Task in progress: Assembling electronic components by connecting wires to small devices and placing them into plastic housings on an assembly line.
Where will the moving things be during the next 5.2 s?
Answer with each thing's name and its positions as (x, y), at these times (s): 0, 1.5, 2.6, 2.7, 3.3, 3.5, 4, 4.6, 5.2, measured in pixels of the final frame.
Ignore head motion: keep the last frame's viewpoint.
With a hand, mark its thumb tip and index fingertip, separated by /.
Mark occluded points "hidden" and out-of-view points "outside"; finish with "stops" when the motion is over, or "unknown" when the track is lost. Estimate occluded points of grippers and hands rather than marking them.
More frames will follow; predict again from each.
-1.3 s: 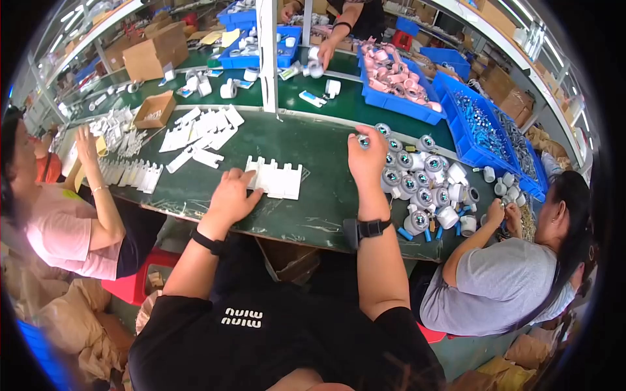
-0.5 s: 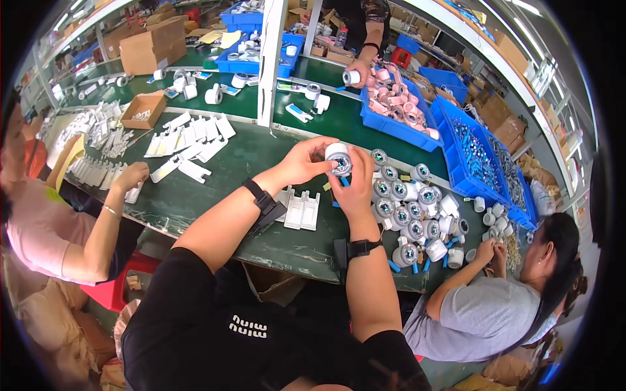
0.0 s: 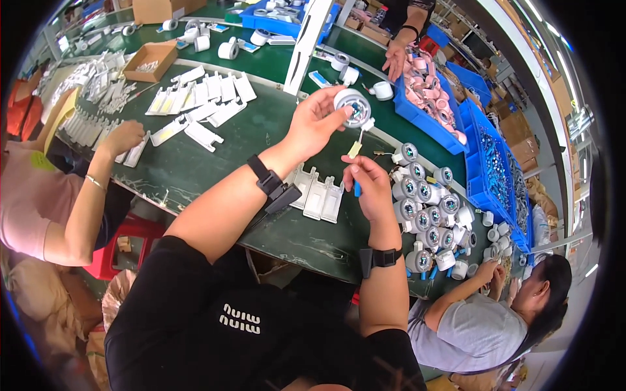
white fan head with wired battery: (353, 109) (359, 134) (323, 69) (323, 69) (323, 69) (323, 69) hidden hidden hidden
white fan head with wired battery: (382, 90) (382, 90) (385, 85) (391, 82) (325, 103) (312, 98) (323, 109) (337, 130) (345, 45)
white plastic handle shell: (315, 196) (315, 196) (315, 196) (315, 196) (315, 196) (315, 196) (315, 196) (316, 203) (339, 98)
left hand: (350, 110)/(347, 90) (365, 142)/(359, 121) (374, 95)/(376, 77) (382, 92)/(378, 74) (323, 89)/(327, 90) (322, 88)/(317, 86) (345, 114)/(329, 98) (354, 144)/(336, 114) (352, 63)/(348, 38)
right hand: (351, 167)/(343, 158) (333, 202)/(342, 198) (349, 158)/(374, 150) (355, 157)/(391, 149) (340, 167)/(332, 160) (338, 168)/(336, 163) (326, 184)/(330, 185) (316, 194)/(325, 196) (376, 154)/(366, 164)

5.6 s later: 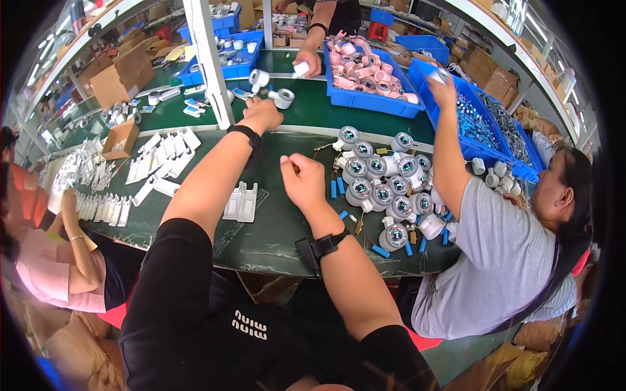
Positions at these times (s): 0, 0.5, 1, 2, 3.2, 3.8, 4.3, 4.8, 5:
white fan head with wired battery: (284, 98) (275, 88) (201, 140) (182, 155) (183, 99) stops
white fan head with wired battery: hidden (311, 82) (311, 82) (311, 82) (279, 84) (289, 87) (272, 139) (244, 133) (235, 133)
left hand: (277, 115)/(269, 105) (278, 106)/(276, 94) (258, 120)/(256, 113) (238, 131)/(227, 125) (278, 95)/(277, 87) (286, 93)/(281, 71) (236, 147)/(255, 130) (241, 126)/(237, 129) (230, 135)/(230, 128)
right hand: (284, 158)/(292, 171) (273, 170)/(282, 177) (270, 174)/(259, 170) (257, 200)/(265, 195) (262, 187)/(264, 188) (287, 161)/(324, 130) (271, 184)/(279, 155) (273, 176)/(266, 180) (274, 173)/(265, 169)

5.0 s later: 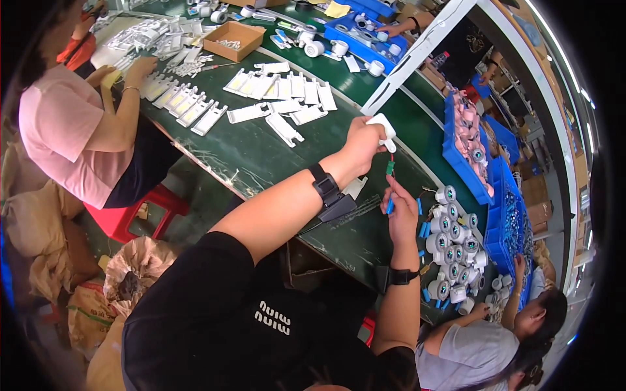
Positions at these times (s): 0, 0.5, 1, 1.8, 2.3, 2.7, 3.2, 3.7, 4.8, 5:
white fan head with wired battery: (381, 129) (372, 116) (397, 140) (431, 152) stops
white plastic handle shell: (354, 188) (352, 189) (360, 192) (414, 129) stops
white plastic handle shell: hidden hidden hidden hidden (341, 193) (337, 199) (341, 212) (336, 217) (374, 211) (380, 211)
left hand: (386, 132)/(379, 121) (382, 126)/(368, 105) (396, 150)/(386, 126) (336, 122)/(331, 114) (328, 196)/(335, 177) (306, 205)/(316, 198) (318, 206)/(319, 204) (324, 206)/(326, 201) (302, 265)/(304, 258) (303, 251)/(318, 237)
right hand: (396, 190)/(386, 179) (356, 185)/(358, 183) (346, 186)/(353, 192) (410, 171)/(400, 173) (335, 208)/(341, 186) (337, 196)/(337, 179) (323, 221)/(339, 171) (325, 223)/(344, 173) (366, 218)/(369, 192) (372, 214)/(377, 196)

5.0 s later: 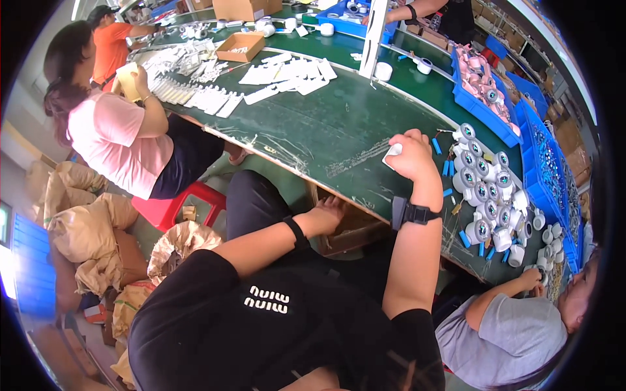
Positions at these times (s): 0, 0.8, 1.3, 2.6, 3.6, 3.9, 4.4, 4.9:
white fan head with wired battery: (424, 66) (424, 66) (424, 66) (424, 66) (431, 54) (415, 70) (410, 104) (413, 107)
white fan head with wired battery: hidden hidden hidden hidden (450, 63) (431, 76) (422, 108) (429, 124)
white plastic handle shell: hidden (343, 122) (359, 155) (379, 150) stops
left hand: (336, 216)/(347, 200) (326, 139)/(333, 133) (346, 162)/(346, 160) (391, 211)/(395, 204) (372, 195)/(376, 185) (356, 231)/(358, 230) (268, 96)/(272, 88) (326, 155)/(334, 150)
right hand: (390, 162)/(392, 145) (378, 154)/(388, 132) (352, 171)/(356, 130) (426, 94)/(441, 75) (432, 66)/(446, 50) (411, 80)/(428, 65) (412, 106)/(421, 93) (368, 155)/(371, 134)

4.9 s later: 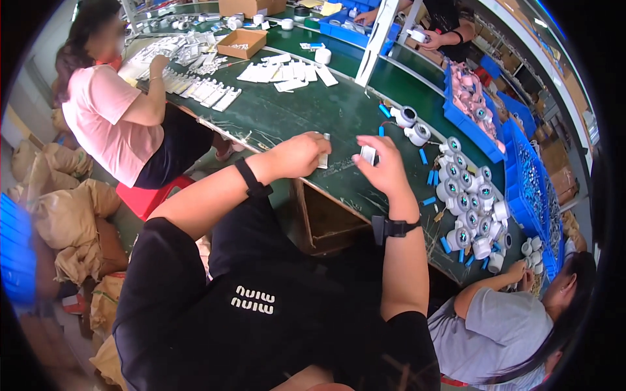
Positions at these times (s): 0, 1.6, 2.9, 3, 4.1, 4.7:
white fan head with wired battery: hidden (402, 74) (380, 93) (376, 99) (359, 93) (359, 93)
white plastic handle shell: (323, 153) (357, 155) stops
left hand: (317, 157)/(324, 153) (336, 219)/(338, 223) (320, 243)/(323, 248) (317, 239)/(321, 245) (307, 163)/(308, 161) (309, 161)/(307, 157)
right hand: (357, 160)/(362, 140) (402, 92)/(403, 83) (377, 99)/(387, 79) (374, 103)/(385, 82) (315, 172)/(315, 132) (313, 172)/(324, 120)

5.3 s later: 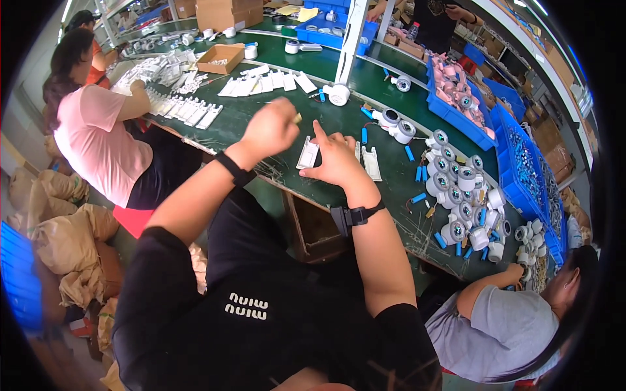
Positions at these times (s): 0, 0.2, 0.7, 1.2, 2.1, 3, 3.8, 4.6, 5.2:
white fan head with wired battery: (402, 83) (402, 83) (402, 83) (396, 85) (362, 97) (352, 110) stops
white fan head with wired battery: hidden hidden hidden hidden hidden hidden hidden (419, 97) (423, 121)
white plastic handle shell: (308, 154) (323, 159) stops
white plastic handle shell: hidden hidden hidden hidden hidden (225, 91) (293, 158) (302, 158) (324, 178)
yellow tape backing strip: (296, 118) (284, 179) hidden hidden hidden hidden hidden hidden hidden
left hand: (287, 125)/(289, 120) (278, 171)/(285, 179) (341, 208)/(352, 196) (361, 191)/(368, 177) (326, 229)/(330, 226) (244, 105)/(243, 101) (285, 164)/(286, 163) (288, 142)/(285, 146) (326, 220)/(328, 227)
right hand: (303, 175)/(316, 123) (321, 182)/(324, 149) (357, 134)/(354, 126) (389, 88)/(394, 74) (361, 102)/(360, 84) (348, 132)/(349, 132) (296, 177)/(301, 141) (305, 177)/(316, 129) (429, 108)/(437, 101)

